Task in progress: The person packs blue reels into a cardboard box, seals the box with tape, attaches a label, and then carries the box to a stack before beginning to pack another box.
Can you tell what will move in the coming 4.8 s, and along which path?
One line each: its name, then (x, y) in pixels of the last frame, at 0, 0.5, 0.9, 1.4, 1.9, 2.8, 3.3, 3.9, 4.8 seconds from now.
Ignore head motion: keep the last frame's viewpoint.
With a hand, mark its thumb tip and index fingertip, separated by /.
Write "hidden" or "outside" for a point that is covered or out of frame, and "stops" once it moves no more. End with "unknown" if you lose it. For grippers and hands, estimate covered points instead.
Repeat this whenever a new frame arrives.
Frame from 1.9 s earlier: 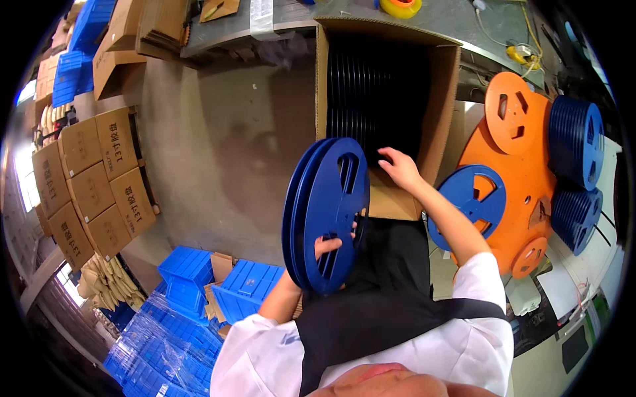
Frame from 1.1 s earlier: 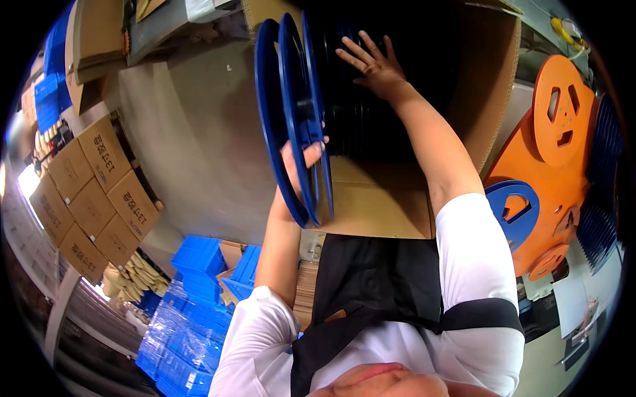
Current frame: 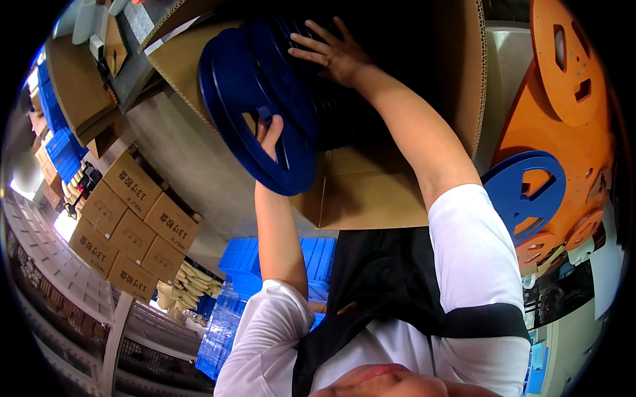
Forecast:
small stack of blue reels: (258, 109) (265, 94) (270, 57) (270, 57) hidden hidden hidden hidden hidden
single blue reel disc: (523, 198) (523, 198) (523, 198) (508, 190) (486, 268) (413, 326) (416, 295) (412, 270) hidden
yellow woven sack: hidden hidden hidden (415, 249) (415, 249) (415, 249) (415, 249) (415, 252) (420, 277)
left hand: (272, 116)/(277, 103) (231, 114)/(254, 94) (265, 141)/(232, 130) (279, 134)/(237, 118) (328, 174)/(329, 149) (337, 194)/(351, 176) (311, 190)/(324, 176) (370, 258)/(380, 241) (331, 252)/(341, 237)
right hand: (323, 70)/(291, 52) (317, 73)/(286, 56) (310, 79)/(293, 49) (451, 212)/(471, 201) (421, 269)/(432, 268) (407, 335)/(409, 330) (415, 305)/(420, 302) (402, 272)/(405, 267) (406, 286)/(404, 283)

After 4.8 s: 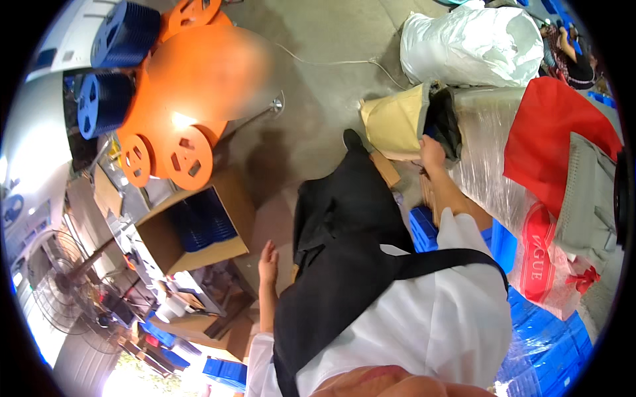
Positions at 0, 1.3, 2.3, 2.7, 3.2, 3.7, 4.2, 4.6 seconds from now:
yellow woven sack: (402, 123) hidden (262, 213) stops
left hand: (276, 251)/(269, 240) (255, 249)/(253, 253) (260, 262)/(263, 257) (298, 250)/(298, 249) (299, 252)/(301, 251) (298, 253)/(302, 252) stops
right hand: (422, 141)/(421, 143) (204, 186)/(187, 180) (223, 193)/(210, 186) (224, 201)/(215, 197) (212, 186)/(208, 185) (217, 193)/(204, 189) (257, 211)/(241, 204) (264, 220)/(254, 219)

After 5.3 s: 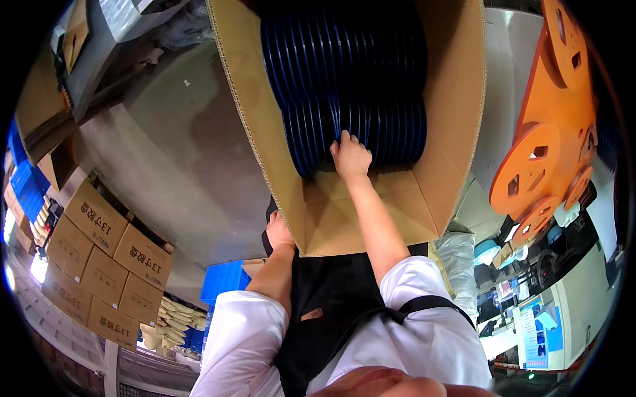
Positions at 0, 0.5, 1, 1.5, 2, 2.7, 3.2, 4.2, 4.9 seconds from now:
right hand: (336, 143)/(344, 141) (345, 141)/(348, 118) (347, 44)/(349, 32) (350, 51)/(360, 53) (373, 69)/(384, 45) (409, 117)/(423, 101) (411, 96)/(416, 79) (411, 89)/(405, 77) (393, 78)/(390, 73)

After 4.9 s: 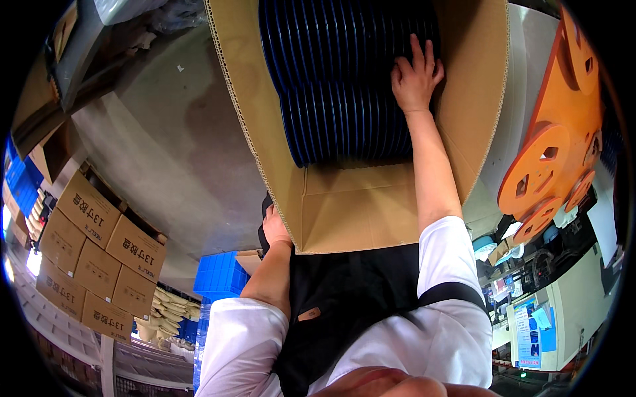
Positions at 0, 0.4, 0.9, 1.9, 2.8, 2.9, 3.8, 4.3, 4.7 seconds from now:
right hand: (399, 68)/(396, 63) (389, 64)/(383, 61) (376, 58)/(374, 55) (353, 61)/(353, 61) (327, 66)/(322, 65) (323, 70)/(322, 66) (297, 68)/(299, 68) (351, 65)/(351, 55) (351, 41)/(356, 31)

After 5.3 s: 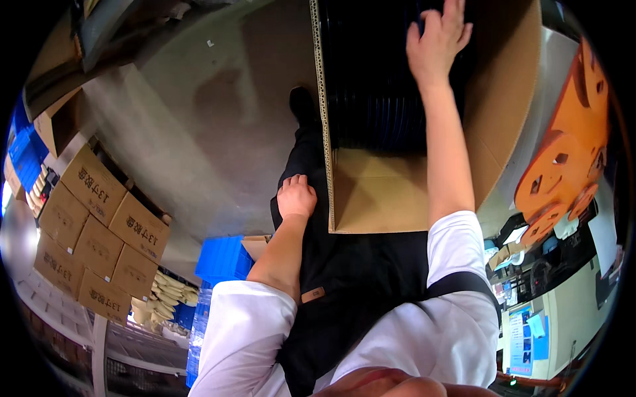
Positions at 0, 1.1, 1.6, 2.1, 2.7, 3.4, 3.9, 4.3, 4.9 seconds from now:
open cardboard box: (412, 94) (412, 94) (412, 94) (412, 94) (412, 94) (402, 92) (398, 74) (392, 72) (417, 59)
left hand: (308, 186)/(304, 182) (292, 192)/(290, 184) (293, 191)/(291, 184) (292, 191)/(291, 183) (293, 188)/(290, 184) (240, 123)/(235, 107) outside outside outside
right hand: (409, 20)/(416, 10) (371, 115)/(378, 93) (372, 137)/(382, 119) (346, 127)/(357, 98) (371, 112)/(392, 89) (380, 205)/(398, 187) (367, 131)/(394, 115) (356, 153)/(380, 132) unknown

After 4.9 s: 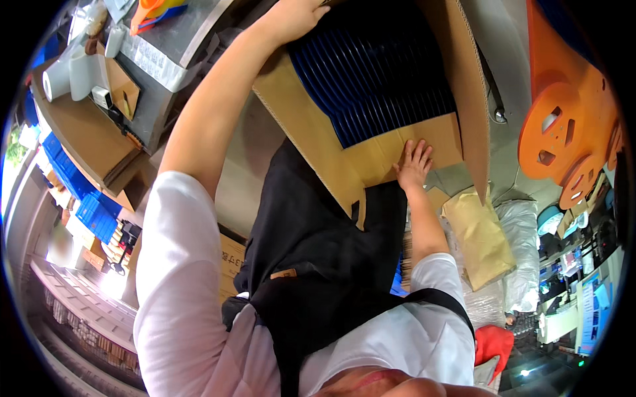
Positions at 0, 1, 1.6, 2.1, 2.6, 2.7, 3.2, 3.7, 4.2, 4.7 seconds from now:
open cardboard box: (370, 97) (376, 95) (379, 99) (373, 109) stops
left hand: (335, 28)/outside (331, 69)/(366, 41) (353, 73)/(383, 53) (328, 59)/(335, 42) (307, 109)/(315, 83) (273, 145)/(256, 123) (320, 184)/(317, 168) (318, 176)/(312, 163) stops

